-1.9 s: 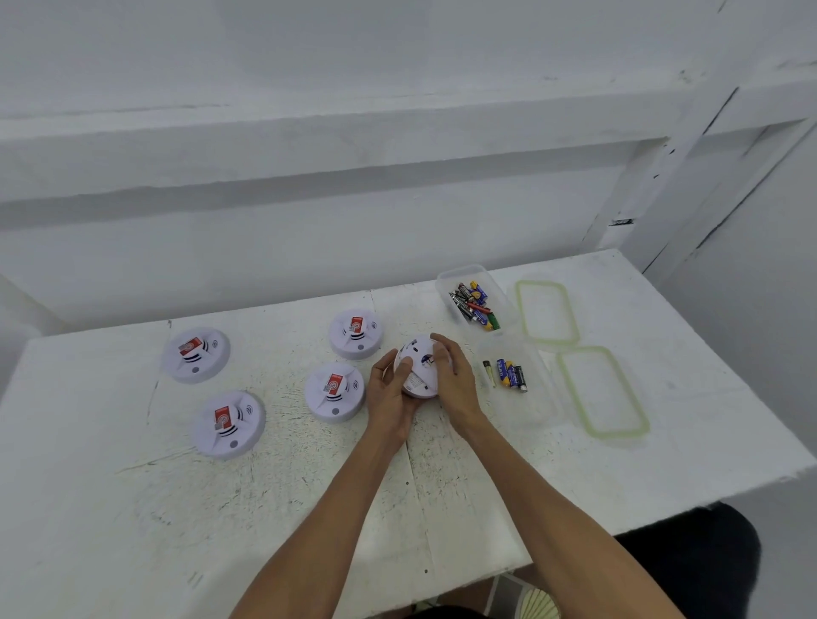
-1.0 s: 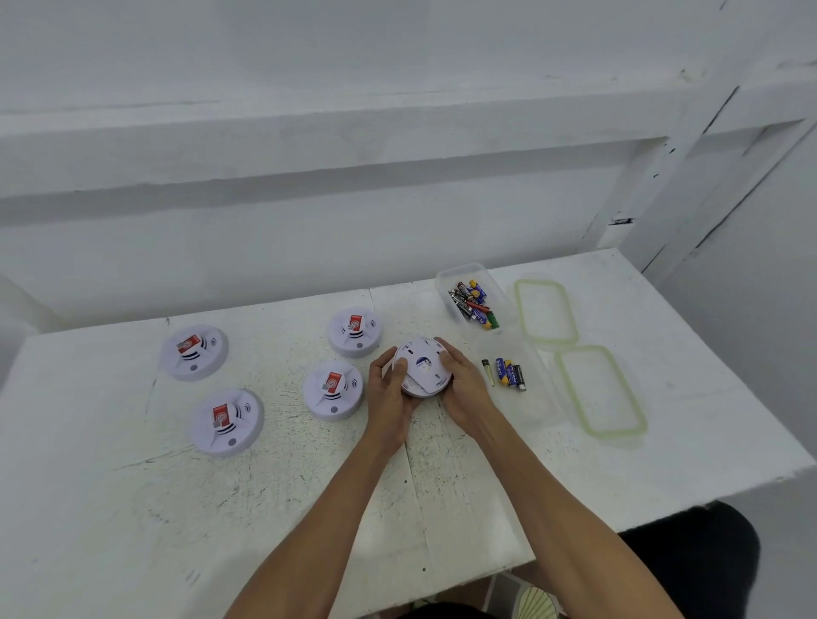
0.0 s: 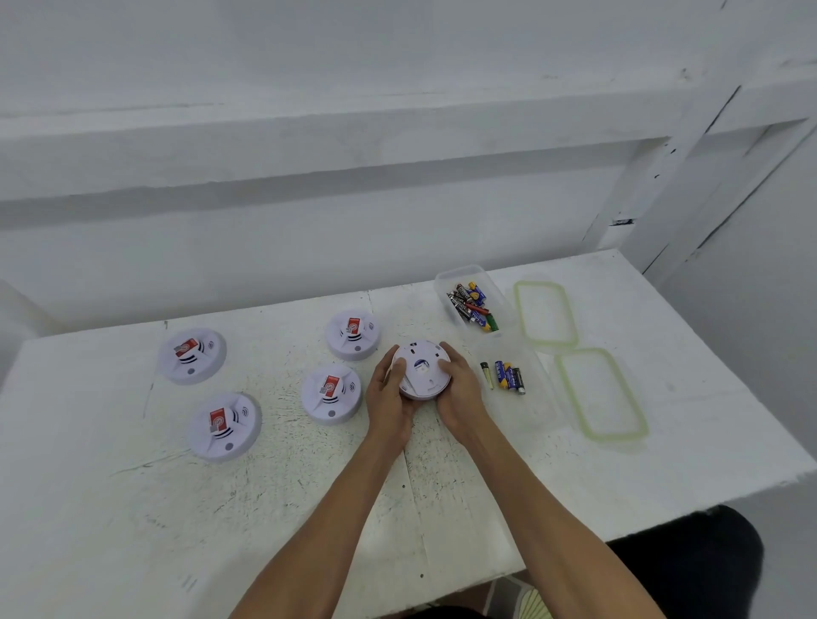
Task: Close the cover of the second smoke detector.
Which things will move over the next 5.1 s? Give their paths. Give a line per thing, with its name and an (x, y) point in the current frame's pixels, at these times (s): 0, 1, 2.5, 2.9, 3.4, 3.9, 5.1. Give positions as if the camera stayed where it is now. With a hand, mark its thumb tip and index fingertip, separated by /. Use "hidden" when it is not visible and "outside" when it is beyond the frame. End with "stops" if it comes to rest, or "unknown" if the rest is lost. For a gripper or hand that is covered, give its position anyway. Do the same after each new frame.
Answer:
round white smoke detector: (420, 369) (423, 356) (437, 361) stops
left hand: (405, 365)/(401, 352) (411, 371)/(404, 352) (437, 381)/(415, 349) (441, 387)/(417, 351) (440, 388)/(417, 351) (441, 387)/(417, 350) (413, 368)/(414, 346)
right hand: (435, 367)/(434, 351) (441, 354)/(438, 342) (462, 358)/(446, 365) (459, 360)/(443, 368) stops

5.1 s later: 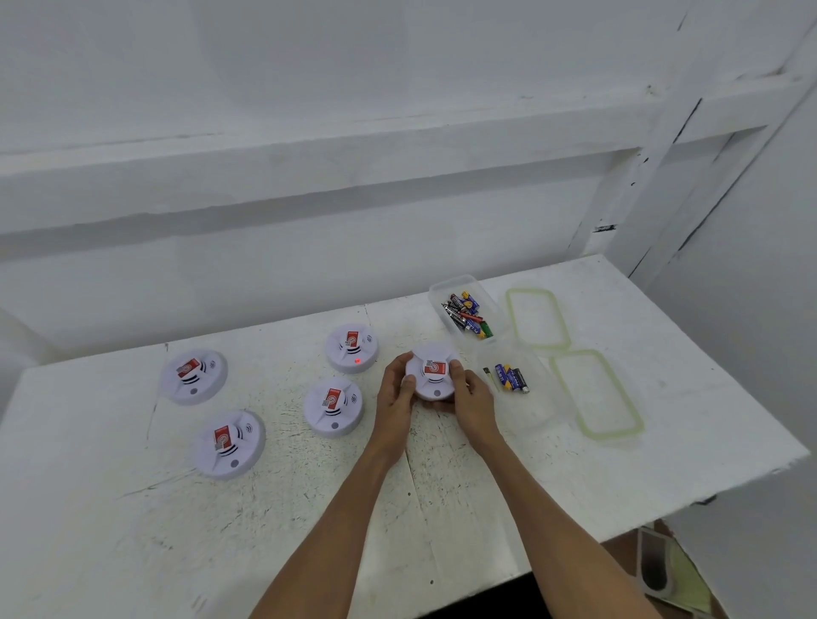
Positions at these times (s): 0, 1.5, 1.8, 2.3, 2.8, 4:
round white smoke detector: (434, 371) (434, 371) (434, 371) (434, 372) (416, 364) (277, 356)
left hand: (412, 377)/(412, 355) (410, 376)/(410, 357) (411, 377)/(411, 357) (410, 378)/(409, 357) (396, 370)/(394, 350) (264, 370)/(252, 349)
right hand: (453, 362)/(438, 377) (452, 362)/(437, 379) (452, 363)/(437, 379) (452, 361)/(437, 379) (436, 350)/(423, 370) (312, 362)/(308, 345)

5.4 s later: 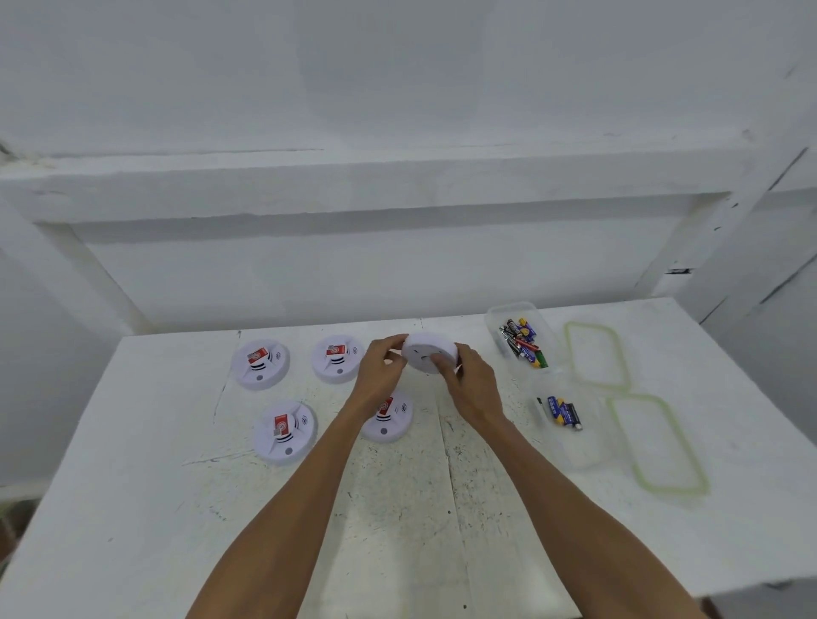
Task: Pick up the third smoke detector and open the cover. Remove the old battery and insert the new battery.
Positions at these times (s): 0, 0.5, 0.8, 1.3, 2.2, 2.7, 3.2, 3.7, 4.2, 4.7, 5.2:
round white smoke detector: (429, 352) (453, 381) (453, 399) (460, 405) (462, 413) (460, 414) (460, 411) (455, 413) (453, 420) (454, 414) (461, 414)
white detector cover plate: (428, 357) (456, 377) (456, 394) (463, 397) (465, 406) (465, 407) (463, 402) (461, 404) (461, 392) (494, 364) (488, 384)
left hand: (397, 358)/(407, 338) (437, 360)/(448, 363) (425, 382)/(448, 389) (441, 388)/(464, 391) (446, 390)/(458, 392) (442, 393)/(460, 395) (438, 394)/(458, 394) (436, 397)/(458, 397) (432, 390)/(460, 391) (424, 393)/(454, 394) (453, 413)/(453, 400)
right hand: (439, 354)/(445, 354) (468, 378)/(480, 378) (466, 392)/(484, 387) (460, 403)/(476, 390) (450, 418)/(473, 394) (452, 423)/(469, 394) (453, 418)/(472, 388) (447, 425)/(476, 404) (451, 408)/(468, 405) (501, 375)/(508, 363) (496, 387)/(502, 379)

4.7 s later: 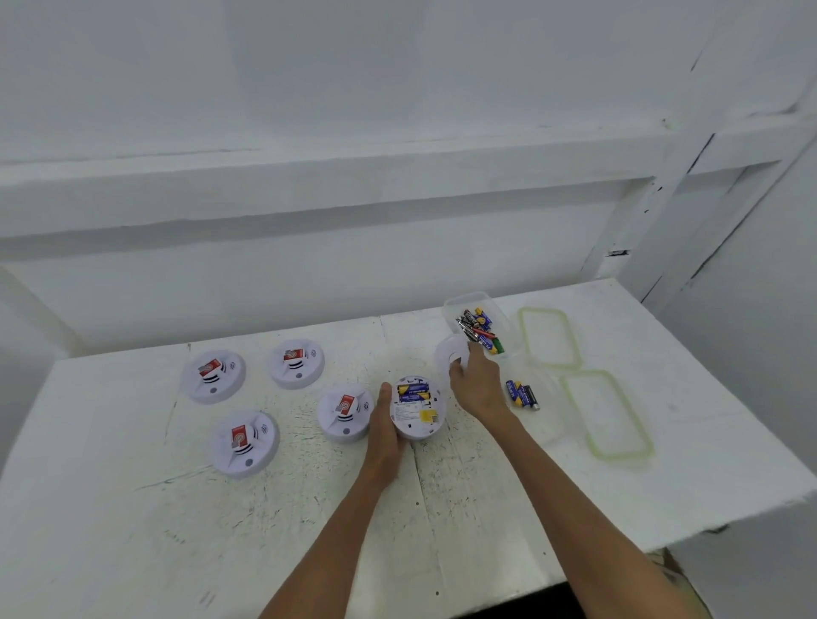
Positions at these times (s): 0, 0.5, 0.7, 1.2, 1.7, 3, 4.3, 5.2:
round white smoke detector: (416, 407) (423, 406) (425, 405) (424, 406) (424, 411) (455, 412) stops
white detector cover plate: (451, 354) (448, 374) stops
blue and yellow battery: (412, 389) (412, 389) (412, 389) (423, 387) hidden (509, 380) hidden hidden
blue and yellow battery: (414, 397) (414, 397) (414, 397) (414, 397) (414, 397) (414, 397) (448, 405) (464, 388)
left hand: (385, 389)/(415, 387) (415, 406)/(414, 393) (416, 404)/(414, 387) (419, 406)/(411, 376) (417, 409)/(419, 389) (445, 418)/(439, 386) (428, 402)/(438, 385) (427, 401)/(436, 384)
right hand: (458, 364)/(465, 351) (455, 376)/(461, 368) (446, 368)/(454, 367) (412, 390)/(428, 378) (409, 382)/(424, 370) (514, 390)/(513, 384) (471, 397)/(466, 414) (476, 387)/(473, 380)

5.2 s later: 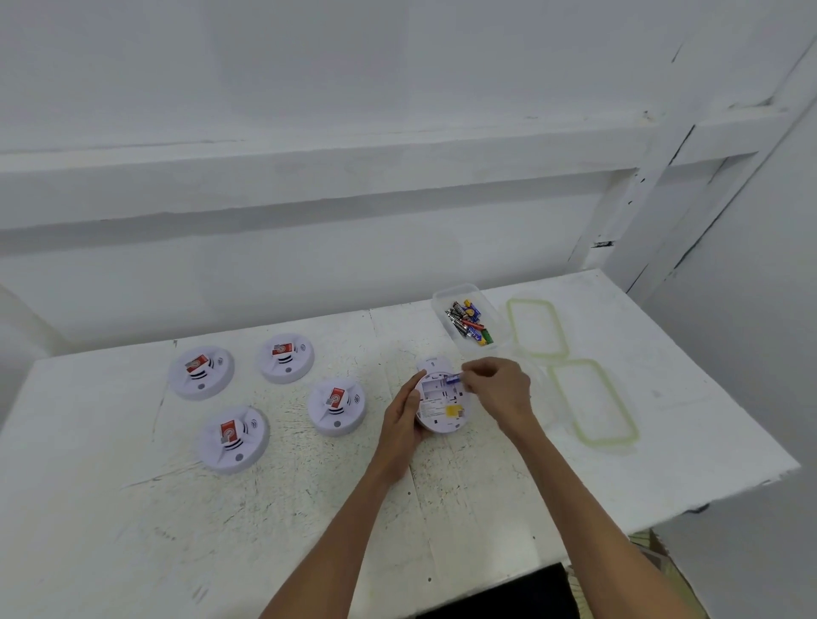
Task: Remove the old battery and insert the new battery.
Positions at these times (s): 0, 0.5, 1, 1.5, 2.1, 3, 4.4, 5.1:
round white smoke detector: (442, 402) (443, 402) (435, 395) (427, 389) (429, 387) (423, 391) (422, 389) (428, 386)
blue and yellow battery: (453, 378) (510, 380) hidden hidden hidden hidden hidden hidden
black and silver battery: hidden hidden hidden hidden (459, 322) (428, 363) (426, 368) (419, 367)
left hand: (417, 392)/(426, 375) (417, 393)/(427, 376) (411, 387)/(418, 370) (402, 381)/(411, 366) stops
right hand: (466, 377)/(462, 370) (517, 385)/(510, 380) (500, 357)/(496, 357) (484, 329)/(465, 312) (468, 331)/(457, 328) (416, 363)/(428, 364) (401, 367)/(430, 361) (476, 328)/(464, 325)

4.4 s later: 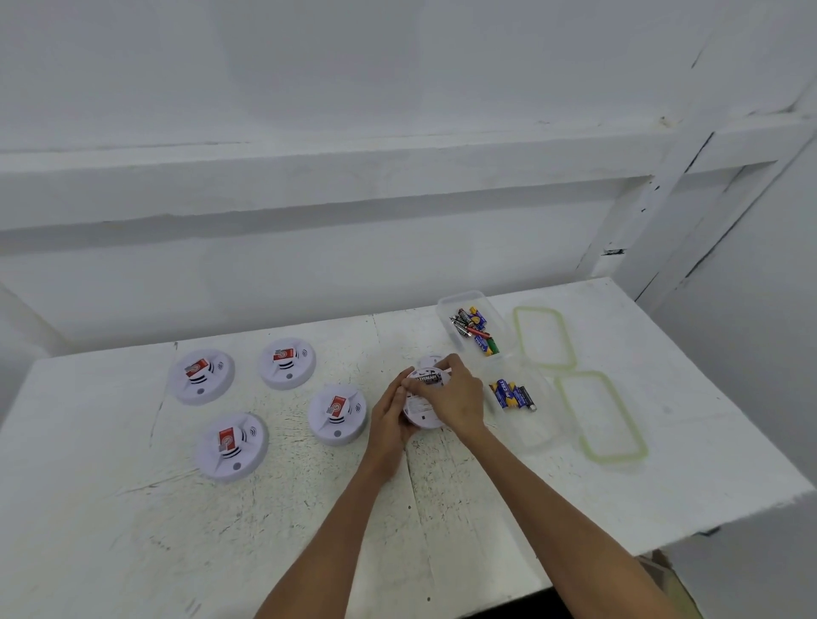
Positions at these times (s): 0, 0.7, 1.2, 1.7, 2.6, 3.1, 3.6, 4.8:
round white smoke detector: (425, 400) (431, 396) (429, 394) (429, 394) (427, 396) (428, 397) (416, 389) (409, 391)
black and silver battery: hidden hidden hidden (466, 334) (444, 362) (430, 385) hidden (405, 382)
left hand: (403, 390)/(412, 374) (404, 390)/(412, 374) (403, 391)/(410, 375) (403, 390)/(411, 374) (404, 389)/(413, 372) (404, 390)/(414, 375) (400, 389)/(411, 374) (389, 386)/(395, 376)
right hand: (405, 377)/(434, 370) (482, 337)/(470, 334) (476, 338)/(457, 333) (472, 338)/(461, 337) (435, 359)/(443, 354) (430, 365)/(452, 372) (411, 376)/(444, 358) (439, 405)/(437, 364)

